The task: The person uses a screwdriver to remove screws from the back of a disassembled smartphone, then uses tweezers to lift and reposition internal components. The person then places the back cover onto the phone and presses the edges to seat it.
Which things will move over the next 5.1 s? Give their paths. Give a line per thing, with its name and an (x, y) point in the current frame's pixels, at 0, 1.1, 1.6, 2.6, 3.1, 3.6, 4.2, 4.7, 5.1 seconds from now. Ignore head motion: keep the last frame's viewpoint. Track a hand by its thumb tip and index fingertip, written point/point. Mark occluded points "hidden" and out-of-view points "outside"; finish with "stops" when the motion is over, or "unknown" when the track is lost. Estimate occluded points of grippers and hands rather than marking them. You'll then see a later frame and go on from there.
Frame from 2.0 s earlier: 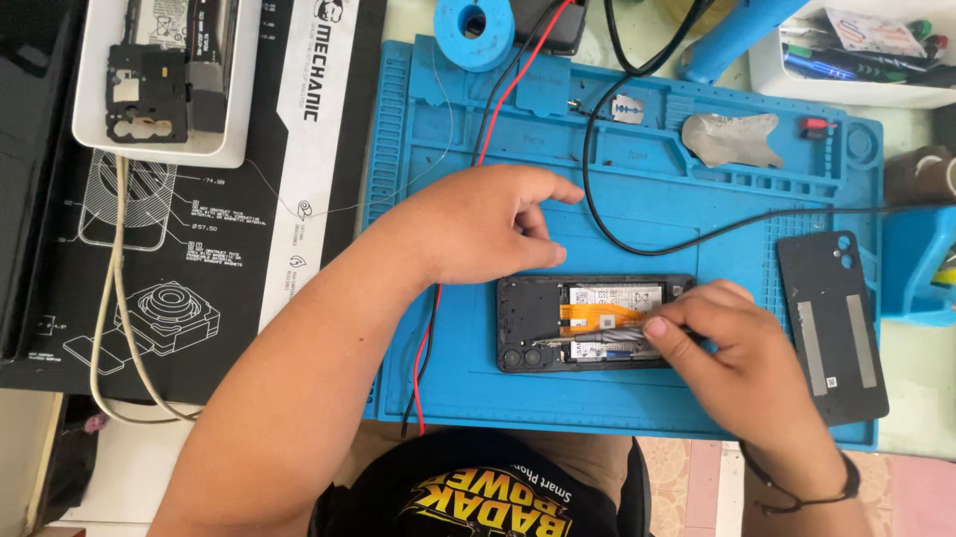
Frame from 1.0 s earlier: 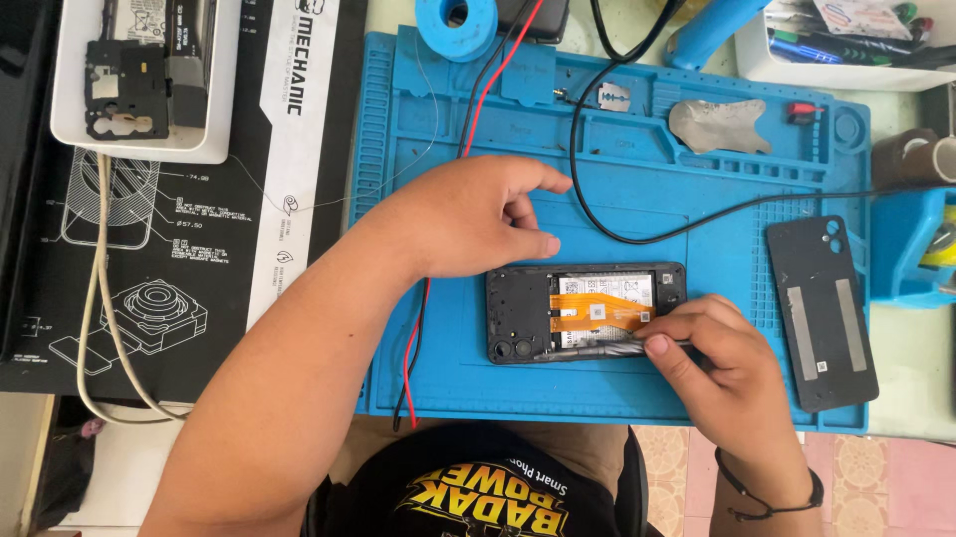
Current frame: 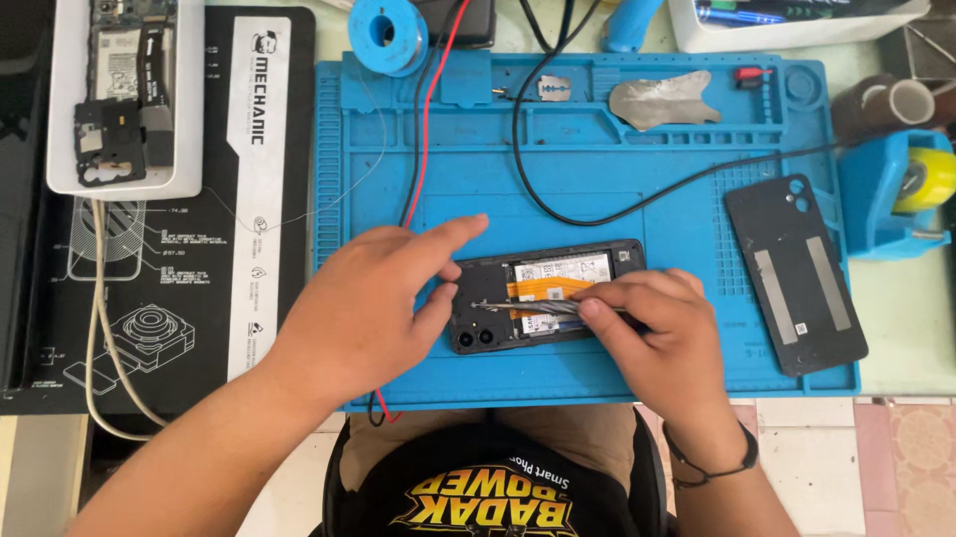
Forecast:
silver precision screwdriver: (559, 307) (597, 290) (592, 306) (579, 280) (609, 257) (613, 258) (606, 266) (598, 274) (596, 281)
left hand: (450, 298)/(485, 228) (496, 313)/(550, 253) (520, 318)/(552, 285) (482, 281)/(497, 240) (508, 281)/(549, 232) (509, 281)/(550, 242) (519, 270)/(543, 236) (534, 262)/(559, 221) (517, 256)/(537, 192)
right hand: (589, 307)/(591, 301) (628, 287)/(629, 288) (614, 293)/(618, 307) (602, 281)/(606, 275) (646, 266)/(640, 263) (649, 267)/(645, 263) (641, 270)/(639, 276) (639, 273)/(639, 294) (635, 276)/(634, 296)

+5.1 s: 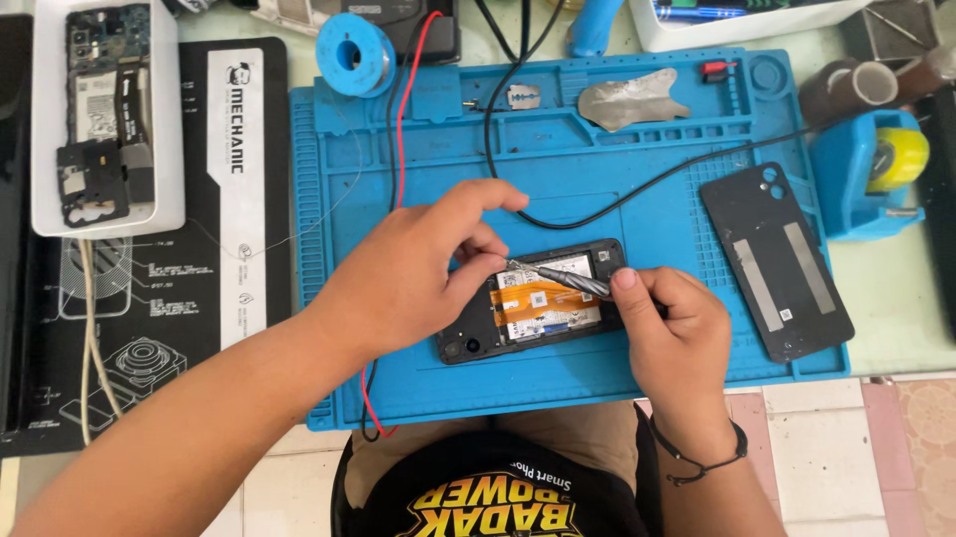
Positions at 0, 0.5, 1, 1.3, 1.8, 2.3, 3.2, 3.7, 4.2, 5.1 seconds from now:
left hand: (499, 263)/(513, 199) (507, 268)/(516, 196) (494, 317)/(518, 289) (499, 316)/(517, 286) (494, 313)/(508, 285) (520, 285)/(528, 241) (501, 356)/(529, 328) (511, 356)/(529, 334) (504, 361)/(520, 340) (493, 353)/(501, 322)

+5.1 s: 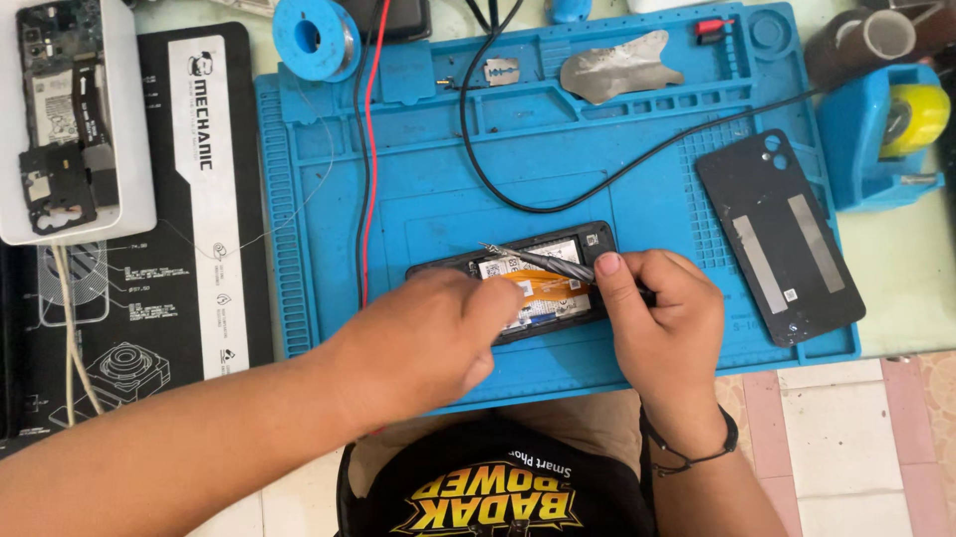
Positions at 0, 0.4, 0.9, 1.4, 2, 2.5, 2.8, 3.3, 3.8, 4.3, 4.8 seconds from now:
black smartphone with open back: (517, 282) (515, 283) (514, 283) (522, 288) (517, 287) (524, 286) (521, 280) (536, 278) (543, 276) stops
silver precision screwdriver: (565, 267) (562, 268) (561, 269) (571, 287) (604, 204) (577, 157) stops
left hand: (484, 342)/(490, 310) (485, 362)/(501, 340) (498, 367)/(511, 349) (500, 313)/(504, 277) (461, 329)/(444, 242) (449, 360)/(444, 227) (446, 349)/(447, 235) (449, 362)/(395, 176) (456, 363)/(360, 169) (453, 362)/(349, 169) (456, 358)/(362, 175)
right hand: (603, 257)/(609, 277) (601, 256)/(607, 276) (600, 257)/(606, 277) (600, 264)/(606, 288) (639, 214)/(650, 217) (607, 169)/(622, 156) (538, 326)/(545, 231) (453, 273)/(418, 239) (438, 276)/(419, 246) (432, 269)/(416, 241) (441, 264)/(418, 235)

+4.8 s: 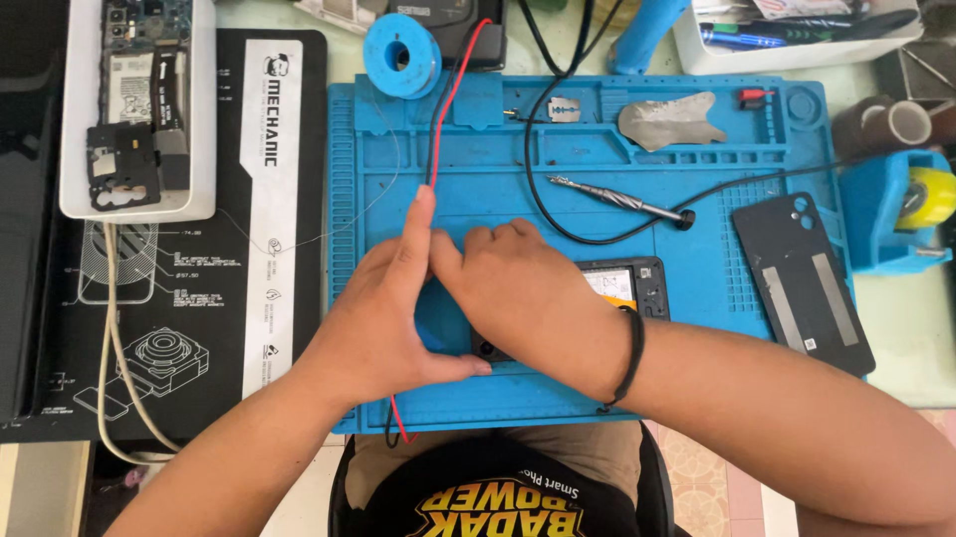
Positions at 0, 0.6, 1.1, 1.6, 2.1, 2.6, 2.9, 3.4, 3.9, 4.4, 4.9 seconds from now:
black smartphone with open back: (580, 301) (583, 302) (580, 302) (580, 303) (579, 305) (572, 307) (571, 308) (569, 306) (566, 305) (602, 316) (365, 217)
left hand: (480, 374)/(416, 190) (484, 371)/(435, 196) (484, 370)/(433, 192) (481, 369)/(432, 192) (483, 369)/(428, 192) (483, 372)/(444, 195) (481, 371)/(454, 203) (478, 367)/(457, 206) (489, 374)/(483, 234) (555, 340)/(571, 286) (343, 267)/(423, 228)
right hand: (474, 282)/(457, 252) (486, 286)/(458, 245) (486, 283)/(456, 239) (487, 286)/(461, 248) (482, 274)/(457, 237) (570, 183)/(565, 164) (606, 161)/(598, 149) (587, 169)/(588, 141) (621, 364)/(609, 245) (680, 278)/(649, 295) (516, 375)/(500, 334)

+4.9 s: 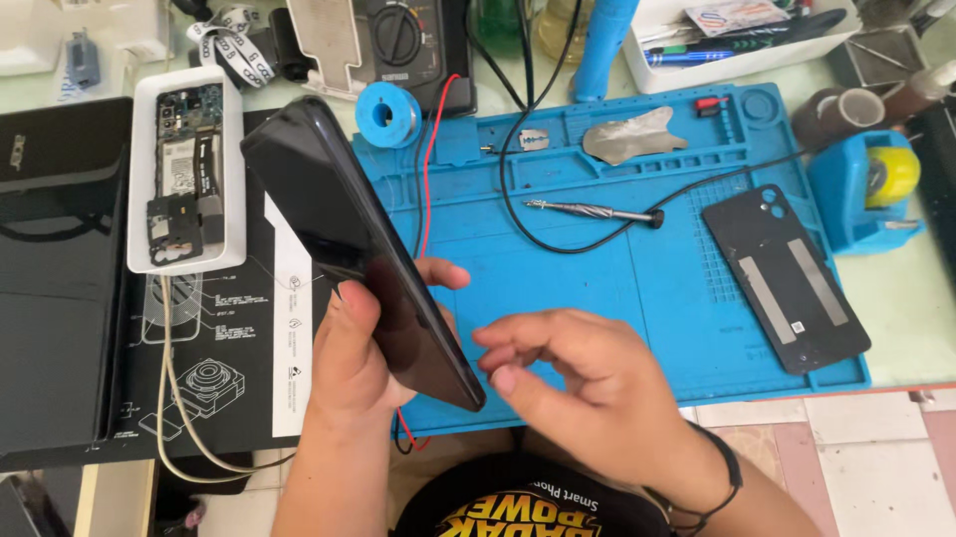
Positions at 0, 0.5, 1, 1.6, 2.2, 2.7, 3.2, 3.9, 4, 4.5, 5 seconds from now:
black smartphone with open back: (363, 251) (412, 271) (427, 288) (456, 288) (480, 294) (473, 290) (464, 291) (437, 289) (438, 291) (440, 296) (463, 287)
thin metal SIM ejector pin: hidden hidden hidden hidden hidden hidden hidden (525, 376) (525, 379) (579, 277) (627, 187)
left hand: (346, 293)/(416, 256) (409, 305)/(452, 279) (431, 321)/(454, 293) (460, 294)/(462, 273) (492, 289)/(483, 264) (499, 296)/(478, 263) (495, 330)/(480, 291) (468, 333)/(459, 298) (470, 335)/(460, 299) (479, 340)/(466, 300) (495, 322)/(479, 279)
right hand: (506, 379)/(490, 343) (517, 402)/(518, 386) (521, 408)/(525, 393) (632, 202)/(632, 179) outside outside (604, 339)/(603, 335) (536, 381)/(538, 378) (537, 382)/(539, 382) (524, 383)/(529, 380) (641, 186)/(644, 180)

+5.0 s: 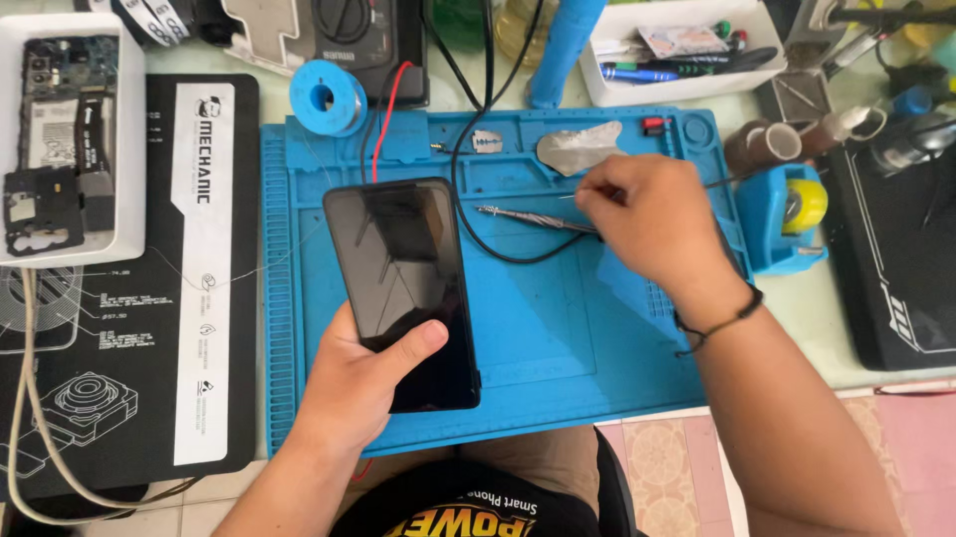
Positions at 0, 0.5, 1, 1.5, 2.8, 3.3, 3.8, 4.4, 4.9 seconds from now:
black smartphone with open back: (403, 291) (423, 300) (440, 304) (431, 296) (375, 267) (323, 262) (352, 249) (365, 274) (372, 278)
small SIM card tray: hidden hidden hidden hidden (477, 338) (423, 217) (421, 213) hidden hidden
left hand: (437, 329)/(420, 282) (448, 329)/(431, 281) (460, 332)/(453, 299) (462, 337)/(451, 293) (411, 291)/(397, 268) (357, 287)/(344, 252) (391, 291)/(376, 253) (401, 316)/(388, 281) (414, 332)/(396, 285)
right hand: (584, 196)/(587, 191) (656, 13)/(670, 14) unknown

